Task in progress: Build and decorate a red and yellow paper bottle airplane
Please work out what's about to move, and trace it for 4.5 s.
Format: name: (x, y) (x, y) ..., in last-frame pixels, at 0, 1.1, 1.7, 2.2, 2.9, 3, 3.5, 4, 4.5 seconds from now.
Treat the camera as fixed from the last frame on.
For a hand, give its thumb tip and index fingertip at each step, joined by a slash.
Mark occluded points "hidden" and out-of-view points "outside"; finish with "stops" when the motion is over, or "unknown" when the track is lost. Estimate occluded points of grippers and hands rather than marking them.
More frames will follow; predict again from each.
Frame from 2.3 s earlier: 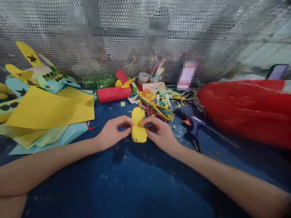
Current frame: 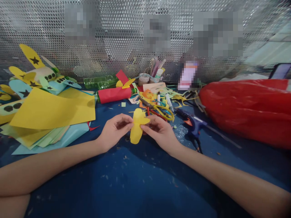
yellow paper tail piece: (138, 125) (137, 126) (138, 127) (140, 124) (139, 127) (139, 127) (138, 128) (143, 122) (150, 130)
red bottle airplane with yellow wings: (115, 95) (115, 95) (115, 95) (115, 95) (119, 98) (120, 99) (121, 105) (124, 106) (129, 115)
left hand: (133, 124)/(132, 123) (134, 127)/(135, 126) (134, 128)/(134, 127) (110, 95)/(109, 86) (108, 95)/(104, 86) (112, 100)/(108, 88) (115, 98)/(117, 94) (114, 104)/(131, 102) (126, 122)/(135, 106)
right hand: (141, 126)/(142, 123) (140, 129)/(140, 126) (141, 128)/(140, 126) (142, 123)/(143, 122) (140, 126)/(140, 125) (140, 126)/(140, 125) (140, 127)/(140, 126) (144, 121)/(146, 120) (156, 126)/(160, 124)

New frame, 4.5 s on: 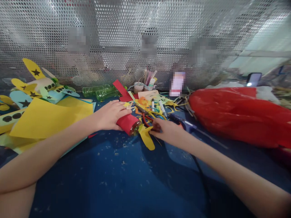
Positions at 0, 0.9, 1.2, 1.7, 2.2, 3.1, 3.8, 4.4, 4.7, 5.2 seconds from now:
red bottle airplane with yellow wings: (126, 122) (128, 122) (127, 123) (126, 124) (126, 126) (121, 127) stops
blue hot glue gun: (183, 124) (193, 109) (183, 104) (160, 111) (161, 113) (161, 113) (161, 113) (160, 114) (155, 115) (161, 113)
left hand: (123, 129)/(131, 113) (131, 129)/(125, 110) (128, 129)/(125, 114) (129, 132)/(127, 116) (131, 136)/(127, 111) (126, 129)/(126, 119) stops
right hand: (151, 131)/(154, 129) (184, 113)/(189, 115) (171, 112)/(171, 110) (150, 115)/(159, 126) (150, 118)/(167, 131) (151, 117)/(174, 133) (149, 118)/(169, 132) (150, 117)/(169, 132) (146, 120)/(166, 134) (150, 118)/(169, 132)

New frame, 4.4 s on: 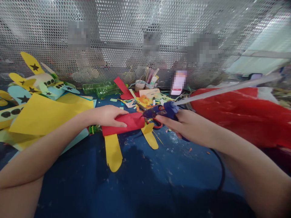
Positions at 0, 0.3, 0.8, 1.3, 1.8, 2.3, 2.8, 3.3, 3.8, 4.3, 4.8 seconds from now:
yellow paper tail piece: (149, 134) (149, 134) (149, 134) (149, 134) (149, 134) (153, 136) (142, 118) (140, 118) stops
blue hot glue gun: (164, 111) (159, 113) (166, 111) (190, 98) (188, 107) (186, 116) (184, 124) stops
left hand: (128, 126)/(128, 118) (128, 126)/(128, 118) (127, 126)/(129, 118) (127, 124)/(128, 113) (133, 128)/(132, 109) (132, 131)/(132, 109) (131, 131)/(133, 111) (131, 133)/(131, 108) (131, 132)/(132, 103) (132, 131)/(134, 112) (132, 131)/(134, 114)
right hand: (154, 115)/(173, 130) (150, 118)/(170, 132) (154, 116)/(173, 130) (186, 93)/(180, 105) unknown

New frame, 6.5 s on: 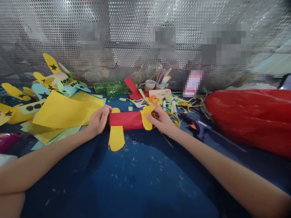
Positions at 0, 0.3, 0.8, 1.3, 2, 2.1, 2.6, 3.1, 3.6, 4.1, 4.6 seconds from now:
yellow paper tail piece: (147, 117) (147, 120) (147, 120) (148, 119) (148, 118) (147, 118) (145, 116) (150, 102) (150, 99) (135, 93) (129, 92)
red bottle airplane with yellow wings: (126, 120) (126, 121) (126, 121) (126, 121) (126, 120) (126, 120) (124, 117) (133, 110) (132, 109) (122, 101) (117, 101)
left hand: (107, 108)/(112, 113) (109, 110)/(112, 113) (109, 111)/(112, 114) (110, 111)/(112, 114) (109, 110)/(112, 114) (109, 110)/(112, 113) (103, 106)/(105, 110) (120, 124)/(115, 107) (121, 123)/(120, 105) (113, 111)/(110, 99) (101, 108)/(102, 99)
right hand: (145, 115)/(146, 114) (146, 117)/(146, 115) (146, 116)/(145, 115) (144, 116)/(144, 114) (151, 111)/(149, 108) (158, 106)/(153, 106) (153, 103)/(151, 110) (170, 94)/(158, 99) (171, 93)/(159, 97) (155, 104)/(151, 106) (142, 120)/(142, 123)

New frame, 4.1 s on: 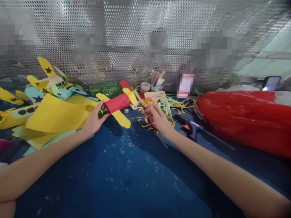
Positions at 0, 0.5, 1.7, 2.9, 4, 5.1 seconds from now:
yellow paper tail piece: (130, 96) (125, 95) (123, 97) stops
red bottle airplane with yellow wings: (117, 104) (113, 104) (110, 102) stops
left hand: (109, 114)/(106, 102) (97, 110)/(99, 102) (125, 125)/(127, 125) (128, 120)/(130, 120) (125, 113)/(124, 113) (109, 105)/(97, 101)
right hand: (149, 106)/(146, 109) (138, 122)/(138, 125) (155, 103)/(150, 100) (142, 118)/(143, 118) (144, 118)/(143, 117) (143, 119)/(144, 119)

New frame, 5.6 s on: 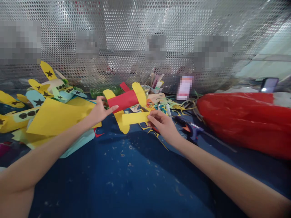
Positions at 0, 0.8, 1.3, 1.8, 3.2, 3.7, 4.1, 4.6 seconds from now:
yellow paper tail piece: (140, 94) (149, 110) (141, 98) (146, 105) stops
red bottle airplane with yellow wings: (123, 101) (130, 113) (126, 107) (128, 111) (130, 114) (128, 116) (130, 113) (129, 116)
blue hot glue gun: (193, 129) (193, 129) (191, 127) hidden (139, 120) (143, 116) (138, 120) (143, 116)
yellow rectangular paper strip: (135, 118) (137, 143) (142, 147) stops
left hand: (117, 106)/(107, 100) (125, 118)/(119, 113) (122, 112)/(117, 108) (125, 116)/(119, 111) (129, 124)/(123, 114) (129, 126)/(125, 115) stops
right hand: (147, 116)/(149, 117) (147, 135)/(147, 135) (182, 128)/(196, 138) unknown

